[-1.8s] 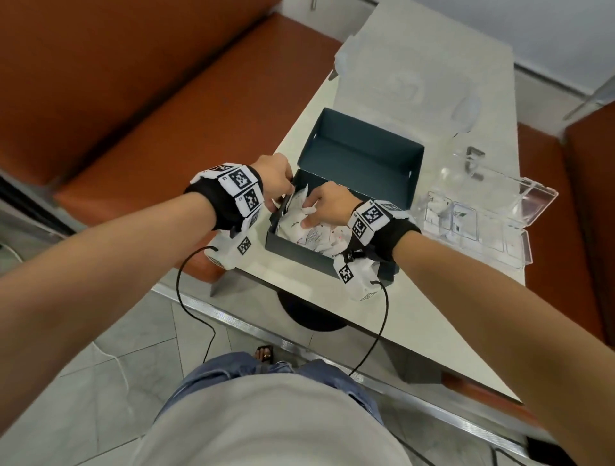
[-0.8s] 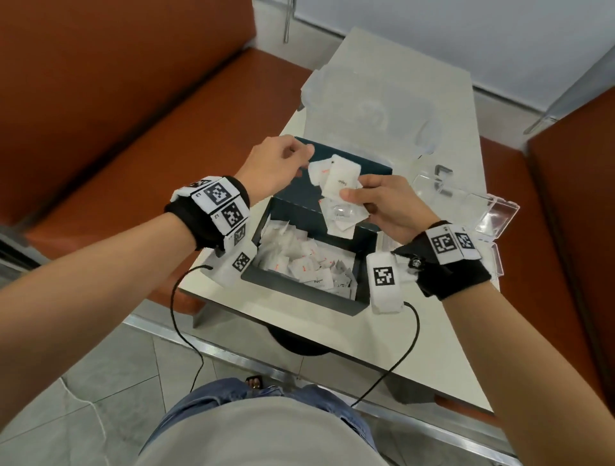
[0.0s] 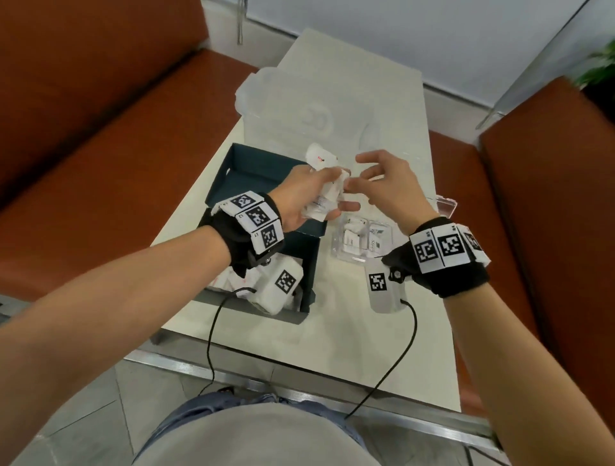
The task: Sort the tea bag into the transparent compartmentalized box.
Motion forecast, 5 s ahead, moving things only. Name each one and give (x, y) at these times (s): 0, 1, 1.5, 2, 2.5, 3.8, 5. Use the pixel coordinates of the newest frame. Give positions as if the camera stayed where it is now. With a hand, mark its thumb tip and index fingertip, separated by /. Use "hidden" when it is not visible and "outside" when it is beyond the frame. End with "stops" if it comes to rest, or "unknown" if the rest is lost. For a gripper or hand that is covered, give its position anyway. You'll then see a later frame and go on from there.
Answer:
bunch of white sachets: (326, 183) (403, 190) (390, 187) (381, 189) (377, 188) (385, 199) (387, 202)
white sachet with dark print: hidden (420, 217) (406, 238) (400, 245) hidden (398, 251) (398, 251)
white sachet with red print: hidden hidden hidden hidden hidden (427, 188) (427, 256)
left hand: (341, 171)/(347, 176) (427, 206)/(413, 202) (411, 196)/(403, 197) (403, 198)/(397, 198) (398, 196)/(391, 197) (410, 181)/(409, 193) (406, 206)/(407, 204)
right hand: (344, 178)/(353, 160) (424, 204)/(424, 199) (419, 230)/(410, 230) (404, 246)/(398, 241) (402, 253)/(396, 253) (430, 182)/(426, 182) (427, 254)/(414, 246)

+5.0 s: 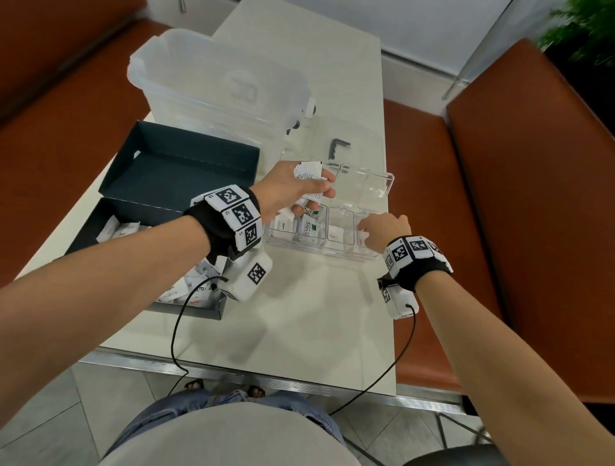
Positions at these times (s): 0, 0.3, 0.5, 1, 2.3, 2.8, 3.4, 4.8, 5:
bunch of white sachets: (308, 180) (306, 179) (307, 183) (305, 196) (284, 183) (271, 180) (270, 183) (276, 197) (272, 186)
white and green Stevia sachet: hidden hidden hidden (320, 188) (314, 182) (303, 221) (302, 223) (308, 229) (308, 229)
white sachet with dark print: hidden hidden hidden hidden hidden hidden hidden (348, 189) (347, 204)
left hand: (328, 184)/(331, 181) (327, 183)/(329, 181) (326, 169)/(327, 180) (329, 157)/(337, 188) (305, 180)/(302, 187) (288, 176)/(287, 183) (288, 181)/(286, 186) (300, 183)/(306, 189) (293, 163)/(300, 174)
right hand: (368, 234)/(357, 226) (380, 232)/(356, 228) (383, 222)/(360, 214) (327, 172)/(329, 173) (327, 172)/(326, 168) (313, 216)/(311, 211) (304, 228)/(307, 225) (365, 184)/(360, 180) (363, 198)/(357, 190)

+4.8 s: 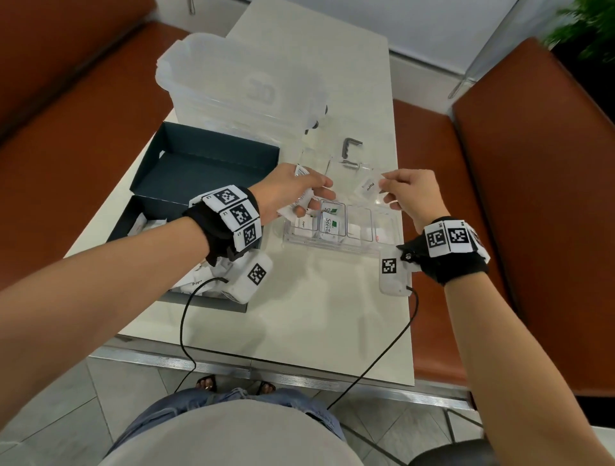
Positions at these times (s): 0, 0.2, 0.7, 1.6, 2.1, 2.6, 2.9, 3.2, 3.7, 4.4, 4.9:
bunch of white sachets: (299, 194) (296, 183) (278, 179) (279, 182) (287, 191) (288, 188) (298, 194) (292, 189) (281, 192) (280, 183) (308, 182)
white sachet with dark print: (368, 185) (366, 200) (304, 214) (303, 222) stops
white and green Stevia sachet: hidden hidden hidden hidden (299, 182) (330, 167) (336, 191) (342, 204) (328, 223) stops
left hand: (322, 180)/(328, 186) (316, 161)/(322, 172) (296, 155)/(303, 165) (274, 133)/(304, 170) (313, 150)/(316, 172) (314, 162)/(317, 166) (336, 184)/(321, 186) (327, 177)/(317, 180) (314, 171)/(310, 180) (285, 128)/(310, 159) (302, 127)/(318, 156)
right hand: (383, 181)/(378, 177) (381, 194)/(375, 187) (315, 203)/(306, 204) (291, 176)/(299, 157) (299, 179)/(303, 172) (337, 178)/(336, 173) (348, 171)/(346, 161) (353, 194)/(350, 190) (341, 208)/(333, 209) (332, 190)/(327, 190) (310, 182)/(315, 167)

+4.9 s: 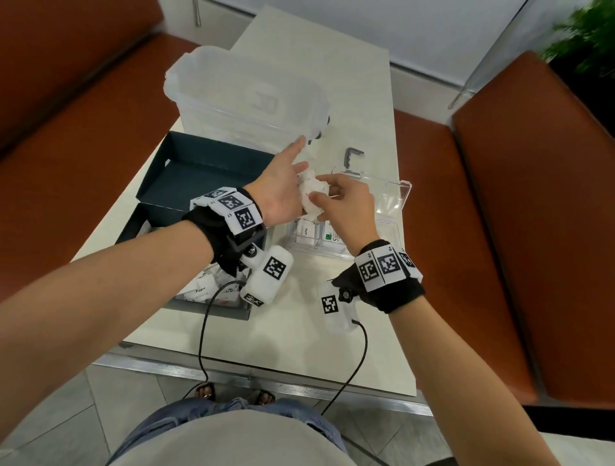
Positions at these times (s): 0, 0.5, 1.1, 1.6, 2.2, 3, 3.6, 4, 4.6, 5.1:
bunch of white sachets: (311, 192) (313, 186) (343, 189) (348, 193) (348, 195) (339, 199) (289, 173) (277, 175) (293, 187) (306, 201)
white sachet with red print: hidden hidden (368, 198) (392, 222) (380, 242) (386, 244) stops
white sachet with dark print: hidden hidden hidden hidden hidden (361, 204) (321, 212) (304, 226) stops
left hand: (306, 139)/(321, 166) (320, 180)/(336, 184) (356, 200)/(362, 197) (358, 201)/(359, 196) (359, 201)/(361, 197) (348, 190)/(356, 199) (298, 167)/(303, 172) (283, 170)/(290, 173) (315, 195)/(312, 186) (320, 190)/(325, 198)
right hand: (314, 192)/(318, 177) (324, 188)/(325, 183) (378, 194)/(380, 189) (403, 214)/(397, 212) (389, 237)/(371, 230) (367, 194)/(368, 193) (333, 201)/(326, 198) (318, 214)/(307, 217) (315, 178)/(314, 173) (336, 183)/(330, 175)

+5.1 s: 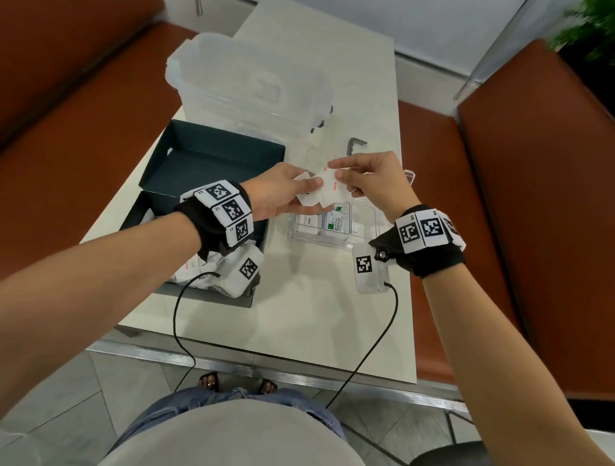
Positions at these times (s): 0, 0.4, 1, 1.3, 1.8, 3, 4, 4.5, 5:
white sachet with red print: (332, 186) (334, 195) (389, 193) (389, 226) (386, 233) hidden hidden hidden hidden
white sachet with dark print: hidden hidden (338, 183) (337, 185) (342, 192) (323, 185) (307, 215) (304, 215) (294, 215)
left hand: (322, 178)/(327, 187) (337, 174)/(335, 185) (357, 191)/(359, 190) (355, 190)/(356, 192) (358, 175)/(359, 190) (305, 144)/(308, 167) (298, 176)/(303, 173) (280, 168)/(286, 166) (163, 190)/(162, 181)
right hand: (339, 171)/(333, 163) (334, 181)/(337, 176) (385, 180)/(386, 174) (390, 216)/(387, 215) (398, 219)/(376, 222) (329, 172)/(325, 170) (312, 211)/(306, 200) (311, 198)/(302, 203) (187, 236)/(199, 230)

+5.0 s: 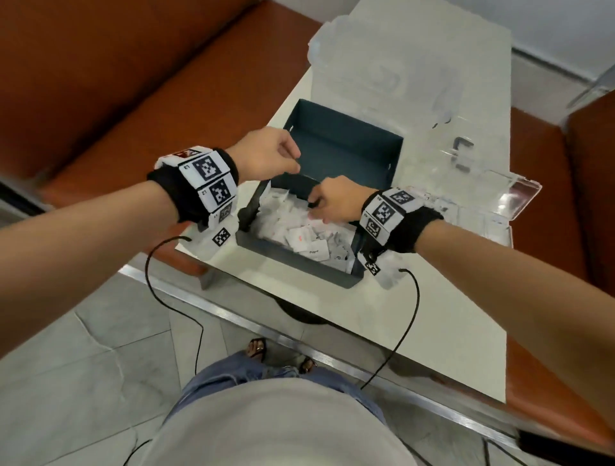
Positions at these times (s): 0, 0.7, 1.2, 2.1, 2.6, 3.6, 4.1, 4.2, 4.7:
stack of white sachets: hidden hidden hidden hidden (272, 214) (351, 148) (423, 164) (438, 171) (458, 192)
left hand: (302, 165)/(300, 156) (263, 187)/(261, 191) (263, 188)/(261, 193) (263, 189)/(261, 194) (263, 188)/(262, 193) (349, 111)/(356, 139) (438, 153)/(441, 156) (461, 161)/(459, 163) (484, 189)/(480, 189)
right hand: (309, 211)/(315, 207) (286, 204)/(297, 206) (268, 193)/(270, 195) (267, 206)/(281, 208) (263, 212)/(271, 211) (355, 144)/(352, 132) (452, 151)/(453, 149) (467, 155)/(467, 155) (519, 179)/(513, 173)

